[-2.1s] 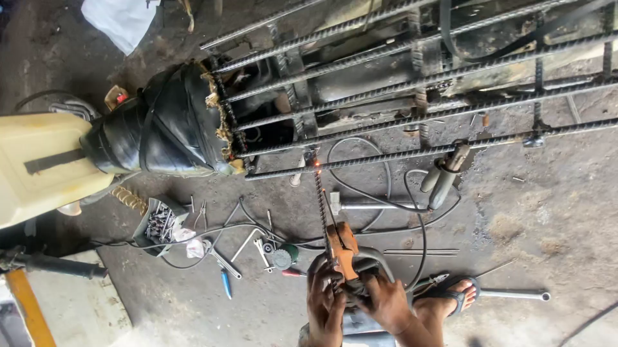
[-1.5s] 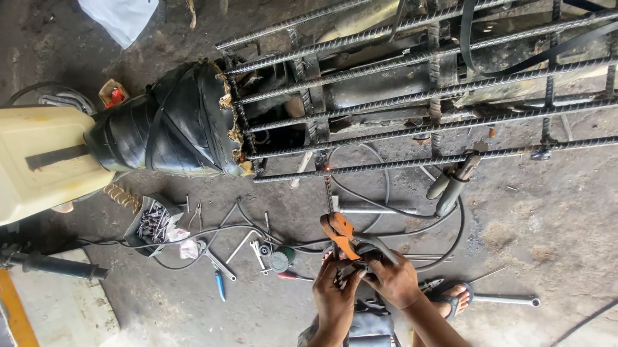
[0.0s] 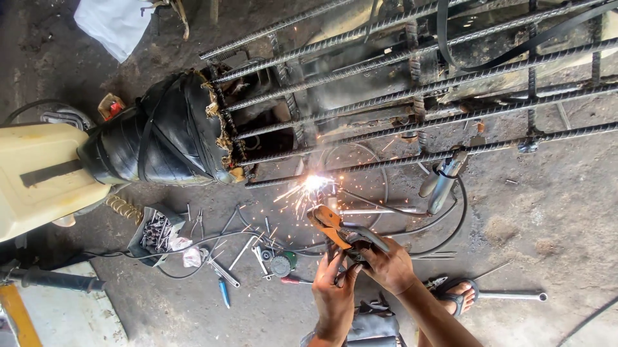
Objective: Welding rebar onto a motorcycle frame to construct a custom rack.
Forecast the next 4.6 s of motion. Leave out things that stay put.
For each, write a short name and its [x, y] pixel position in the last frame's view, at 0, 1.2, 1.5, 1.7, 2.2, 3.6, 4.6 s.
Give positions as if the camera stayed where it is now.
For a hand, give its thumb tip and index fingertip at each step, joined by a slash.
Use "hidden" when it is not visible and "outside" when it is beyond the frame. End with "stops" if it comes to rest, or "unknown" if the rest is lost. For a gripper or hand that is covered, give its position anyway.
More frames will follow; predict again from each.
left hand: [359, 267]/[344, 246] [358, 265]/[348, 251] [361, 264]/[348, 246] [362, 264]/[349, 245] [365, 265]/[348, 241] [367, 268]/[348, 243] [370, 269]/[347, 234]

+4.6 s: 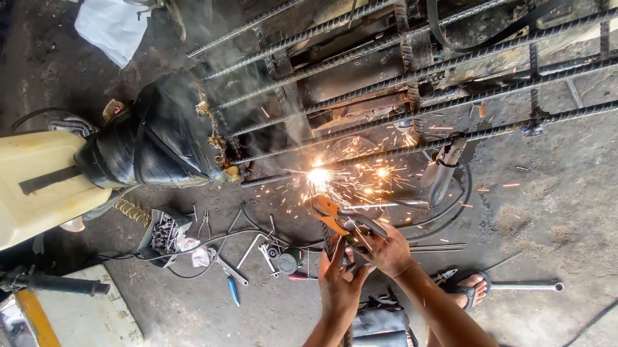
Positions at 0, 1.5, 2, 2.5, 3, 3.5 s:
orange electrode holder: [335, 221] [335, 221] [335, 220] [335, 218] [339, 221] [373, 235]
left hand: [371, 265]/[347, 230] [379, 270]/[347, 232] [378, 270]/[344, 230] [380, 271]/[347, 232] [377, 268]/[346, 231] [390, 274]/[355, 240]
right hand: [354, 248]/[350, 230] [356, 246]/[354, 227] [358, 243]/[356, 227] [361, 241]/[358, 227] [362, 240]/[356, 224] [382, 273]/[388, 248]

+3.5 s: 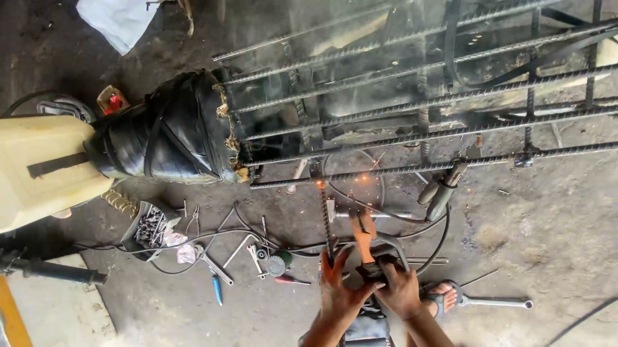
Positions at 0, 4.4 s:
orange electrode holder: [365, 243] [518, 253]
right hand: [372, 280]/[379, 257] [518, 282]/[521, 276]

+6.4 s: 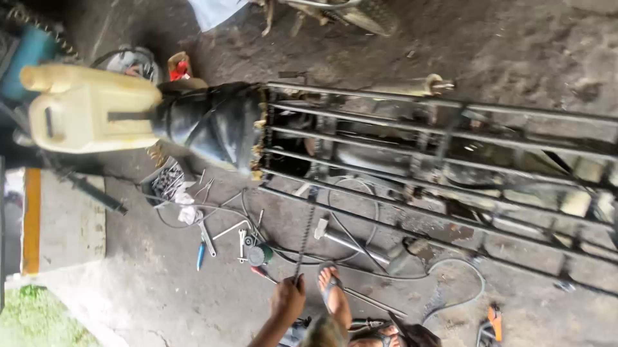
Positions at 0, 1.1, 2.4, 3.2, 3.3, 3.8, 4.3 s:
short rebar piece: [305, 241] [325, 243] stops
flat metal file: hidden [319, 235] [319, 235] [327, 239] [326, 248] [329, 232] [331, 230]
left hand: [302, 277]/[295, 286] [315, 281]/[312, 288] stops
right hand: [401, 329]/[405, 321] [314, 227]/[315, 219] [315, 234]/[312, 225] [320, 226]/[315, 217] [315, 230]/[314, 222] [313, 216]/[315, 209] [318, 208]/[318, 204]

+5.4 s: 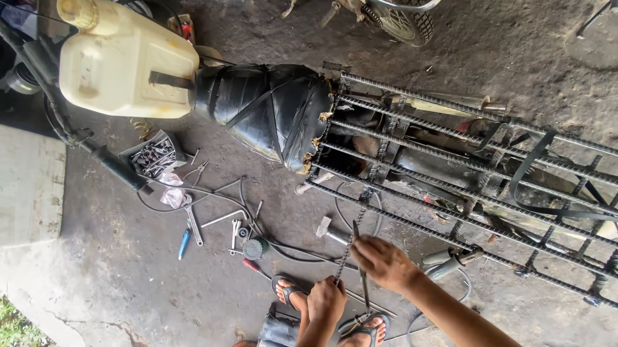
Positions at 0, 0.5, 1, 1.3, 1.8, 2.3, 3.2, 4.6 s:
flat metal file: [361, 264] [358, 260] [353, 267] [356, 265] [404, 231] [400, 231] [395, 230] [393, 233]
right hand: [363, 250]/[356, 239] [360, 251]/[354, 243] [355, 255]/[354, 251] [366, 246]/[356, 240] [388, 213]/[392, 209] [384, 217]/[387, 213] [385, 220]/[388, 214] [386, 214]/[388, 211]

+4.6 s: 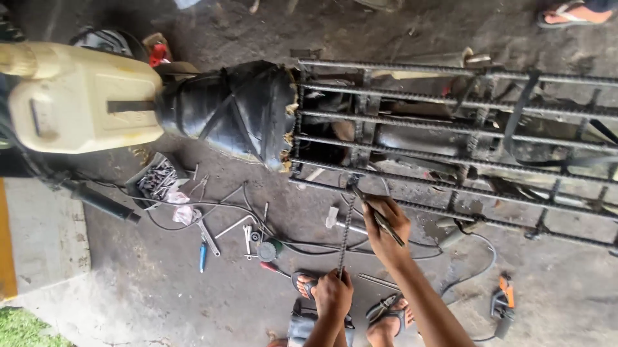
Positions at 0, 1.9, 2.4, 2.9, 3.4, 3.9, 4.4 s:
short rebar piece: [346, 234] hidden hidden hidden [339, 250] stops
flat metal file: [379, 217] [366, 209] [376, 198] [377, 194] [386, 187] [392, 187] [396, 193]
right hand: [367, 199]/[369, 195] [365, 211]/[372, 209] [362, 191]/[370, 189] [363, 184]/[368, 189] [377, 179]/[377, 185] stops

